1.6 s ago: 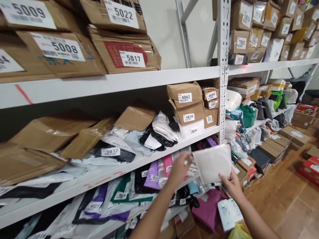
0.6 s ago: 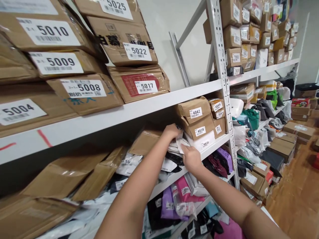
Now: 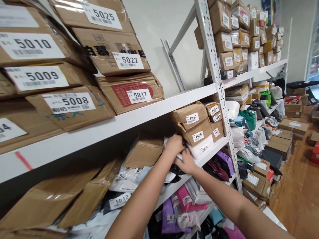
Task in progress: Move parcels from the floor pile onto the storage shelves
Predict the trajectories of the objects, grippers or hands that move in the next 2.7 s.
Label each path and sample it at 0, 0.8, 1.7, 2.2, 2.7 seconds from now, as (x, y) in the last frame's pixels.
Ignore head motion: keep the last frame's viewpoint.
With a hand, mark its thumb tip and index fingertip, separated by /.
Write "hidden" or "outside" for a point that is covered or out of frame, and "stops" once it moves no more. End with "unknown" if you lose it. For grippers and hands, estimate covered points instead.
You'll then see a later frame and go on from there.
small black parcel: hidden hidden (184, 157) (184, 149) (185, 155)
left hand: (183, 146)/(180, 142) (185, 152)/(178, 147) (188, 155)/(181, 140) (179, 152)/(181, 141) (188, 153)/(180, 135)
right hand: (171, 160)/(176, 149) (169, 173)/(175, 159) (173, 178)/(180, 162) (175, 175)/(182, 166) (176, 176)/(182, 165)

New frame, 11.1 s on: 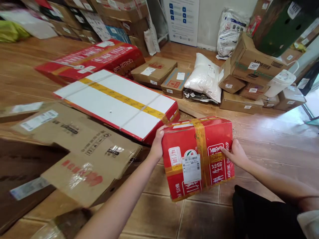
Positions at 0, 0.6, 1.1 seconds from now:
red carton with yellow tape: (198, 158) (197, 142) (195, 143)
left hand: (161, 126)/(168, 126) (186, 167)/(187, 153) (172, 149)/(164, 141)
right hand: (219, 146)/(228, 145) (216, 145)/(219, 141) (220, 136)/(226, 131)

